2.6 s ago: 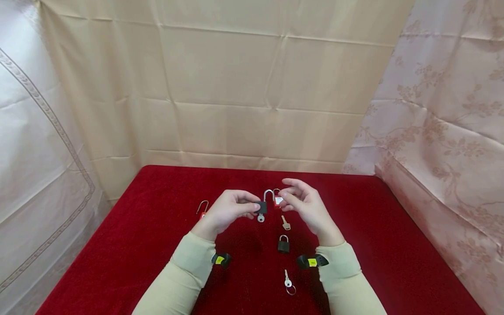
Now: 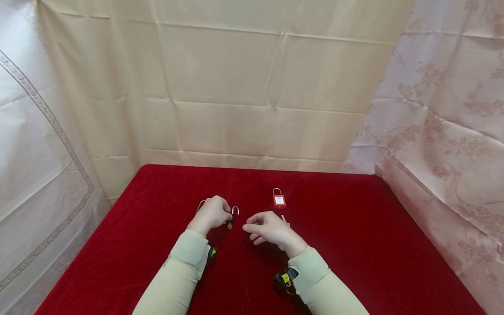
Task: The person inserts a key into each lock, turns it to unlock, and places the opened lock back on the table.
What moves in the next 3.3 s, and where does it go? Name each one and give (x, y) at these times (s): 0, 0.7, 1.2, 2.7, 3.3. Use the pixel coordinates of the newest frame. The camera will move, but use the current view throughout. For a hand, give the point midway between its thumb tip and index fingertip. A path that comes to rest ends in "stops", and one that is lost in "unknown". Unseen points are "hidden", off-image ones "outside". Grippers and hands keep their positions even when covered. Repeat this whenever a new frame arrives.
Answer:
left hand: (231, 217) (228, 215) (228, 212) (238, 189) (243, 192)
right hand: (245, 227) (246, 227) (247, 225) (278, 198) (286, 194)

